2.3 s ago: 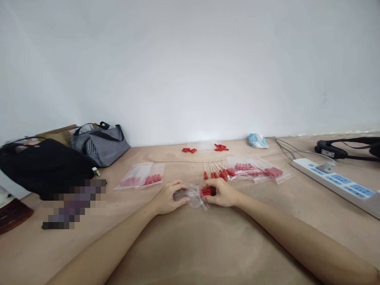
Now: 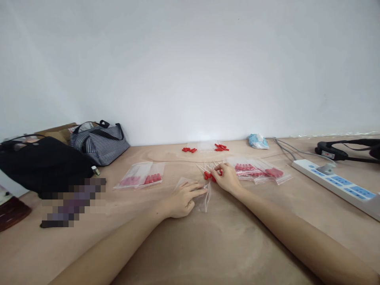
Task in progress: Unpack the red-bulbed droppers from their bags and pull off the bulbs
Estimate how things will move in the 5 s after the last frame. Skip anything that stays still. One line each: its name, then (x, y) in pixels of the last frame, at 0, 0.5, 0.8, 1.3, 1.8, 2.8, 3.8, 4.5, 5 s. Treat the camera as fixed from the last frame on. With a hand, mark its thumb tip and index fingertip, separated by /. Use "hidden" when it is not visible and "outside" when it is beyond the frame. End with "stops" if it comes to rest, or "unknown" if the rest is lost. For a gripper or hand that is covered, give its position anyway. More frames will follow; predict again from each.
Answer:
clear zip bag: (196, 194) (187, 188) (188, 188) (185, 175) (177, 171) stops
left hand: (189, 201)/(210, 193) (191, 187)/(196, 180) (193, 193)/(193, 179) (181, 183)/(185, 179) (200, 173)/(198, 166) (206, 171)/(205, 168) (214, 179)/(214, 168) (212, 181)/(214, 171) (212, 182)/(211, 168)
right hand: (212, 170)/(215, 172) (204, 189)/(194, 186) (205, 185)/(205, 190) (214, 180)/(213, 180) (221, 181)/(220, 174) (217, 184)/(217, 170) (226, 182)/(224, 172) (217, 181)/(219, 175) (214, 179)/(211, 172)

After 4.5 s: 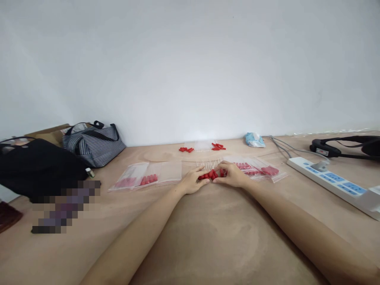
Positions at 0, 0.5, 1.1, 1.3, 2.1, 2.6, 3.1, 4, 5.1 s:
clear zip bag: (149, 175) (149, 175) (149, 175) (151, 174) (147, 176) (161, 169) (184, 174) (187, 177) (185, 183)
bunch of red-bulbed droppers: (149, 179) (149, 179) (149, 179) (149, 179) (149, 178) (165, 167) (187, 178) (189, 181) (185, 186)
left hand: (209, 181)/(211, 171) (209, 181)/(208, 168) (194, 170)/(194, 164) (156, 171)/(157, 165) (146, 184)/(148, 182) (167, 169)/(168, 171) (186, 185)/(183, 190) (189, 187)/(189, 190) (181, 180)/(180, 183)
right hand: (214, 181)/(216, 174) (210, 179)/(208, 172) (218, 173)/(219, 175) (216, 171)/(217, 172) (216, 174)/(216, 175) (216, 174)/(216, 176) (198, 189)/(193, 186) (193, 186)/(193, 188) (190, 191)/(189, 195)

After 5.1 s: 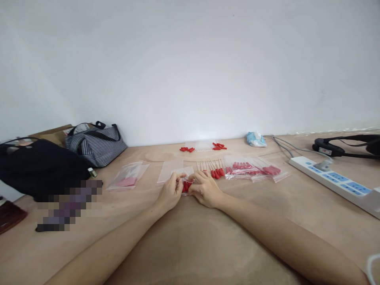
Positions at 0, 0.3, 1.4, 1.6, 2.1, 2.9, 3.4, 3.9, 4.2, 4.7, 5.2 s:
clear zip bag: (186, 183) (187, 185) (196, 194) (196, 194) (198, 193) (199, 192) (200, 197) (201, 197) (201, 197) (199, 197) (198, 200)
bunch of red-bulbed droppers: hidden hidden (200, 191) (201, 191) (206, 187) (230, 159) (216, 171) (217, 171) stops
bunch of red-bulbed droppers: (186, 186) (189, 188) (200, 196) (200, 195) (201, 194) (202, 194) (203, 198) (203, 198) (202, 198) (203, 197) (209, 195)
left hand: (182, 179)/(181, 183) (181, 184)/(183, 186) (192, 200)/(194, 192) (192, 199)/(193, 193) (192, 199)/(193, 193) (192, 199)/(193, 192) (192, 204)/(195, 196) (192, 203)/(194, 196) (192, 203)/(194, 195) (192, 202)/(194, 195) (193, 207)/(200, 190)
right hand: (192, 191)/(190, 194) (198, 194)/(197, 196) (206, 206)/(203, 190) (209, 200)/(206, 190) (205, 194)/(208, 189) (234, 156)/(234, 154) (215, 172)/(210, 169) (216, 171)/(214, 167) (217, 185)/(218, 188) (207, 210)/(201, 196) (214, 204)/(208, 193)

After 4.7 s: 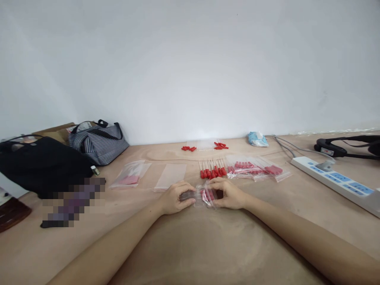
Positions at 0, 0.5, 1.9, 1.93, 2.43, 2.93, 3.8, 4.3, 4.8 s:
clear zip bag: (201, 196) (200, 198) (194, 205) (193, 205) (171, 177) (167, 174) (165, 177) (165, 174) (159, 174)
bunch of red-bulbed droppers: (205, 196) (211, 193) (220, 167) (220, 167) (216, 169) (218, 169) hidden hidden hidden
clear zip bag: (131, 173) (131, 173) (131, 173) (131, 173) (131, 173) (131, 173) (137, 167) (160, 168) (159, 166)
left hand: (195, 200)/(197, 193) (195, 205)/(202, 189) (192, 196)/(193, 193) (191, 194)/(192, 191) (164, 172)/(165, 169) (183, 186)/(182, 175) (144, 169)/(142, 166) (177, 177)/(169, 169) (144, 167)/(132, 164)
right hand: (209, 209)/(204, 194) (216, 202)/(210, 192) (220, 167)/(216, 163) (220, 168)/(215, 164) (215, 174)/(211, 166) (217, 175)/(216, 170) (218, 172)/(221, 170) stops

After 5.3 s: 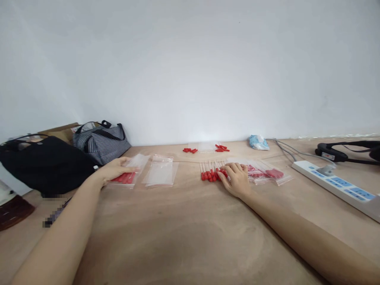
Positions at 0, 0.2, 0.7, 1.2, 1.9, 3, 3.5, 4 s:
clear zip bag: (128, 173) (170, 183) (187, 191) (188, 190) (191, 198) (192, 201) stops
bunch of red-bulbed droppers: (125, 177) (168, 187) (188, 194) (189, 193) (191, 202) (194, 203) stops
left hand: (140, 166)/(133, 164) (177, 176)/(173, 165) (170, 168)/(171, 169) (168, 169)/(165, 162) (197, 225)/(200, 192) (200, 217)/(203, 191) (200, 217)/(203, 191) (198, 193)/(207, 187)
right hand: (220, 173)/(221, 170) (214, 188)/(211, 180) (208, 202)/(198, 203) (211, 199)/(201, 203) (215, 193)/(210, 190) (209, 206)/(208, 204) (209, 205)/(206, 205) (208, 200)/(206, 202)

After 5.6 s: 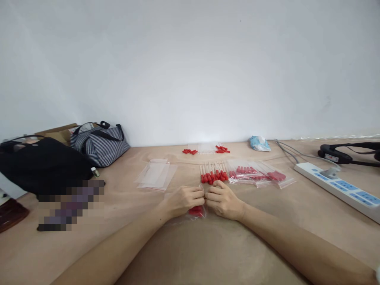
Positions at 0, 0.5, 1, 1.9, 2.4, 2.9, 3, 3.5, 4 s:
bunch of red-bulbed droppers: (195, 210) (198, 204) (198, 205) (196, 202) (197, 203) (201, 202) (203, 201) (207, 197) (225, 172)
left hand: (203, 201)/(199, 207) (194, 200)/(199, 185) (189, 213)/(193, 193) (188, 208)/(193, 194) (189, 209)/(193, 194) (189, 209)/(193, 195) (189, 210)/(193, 196) (187, 208)/(191, 195) (182, 207)/(187, 195)
right hand: (206, 199)/(211, 206) (212, 203)/(211, 205) (207, 201)/(205, 202) (200, 212)/(194, 198) (199, 201)/(198, 200) (202, 213)/(198, 201) (205, 208)/(201, 199) (205, 206)/(200, 197) (229, 174)/(226, 170)

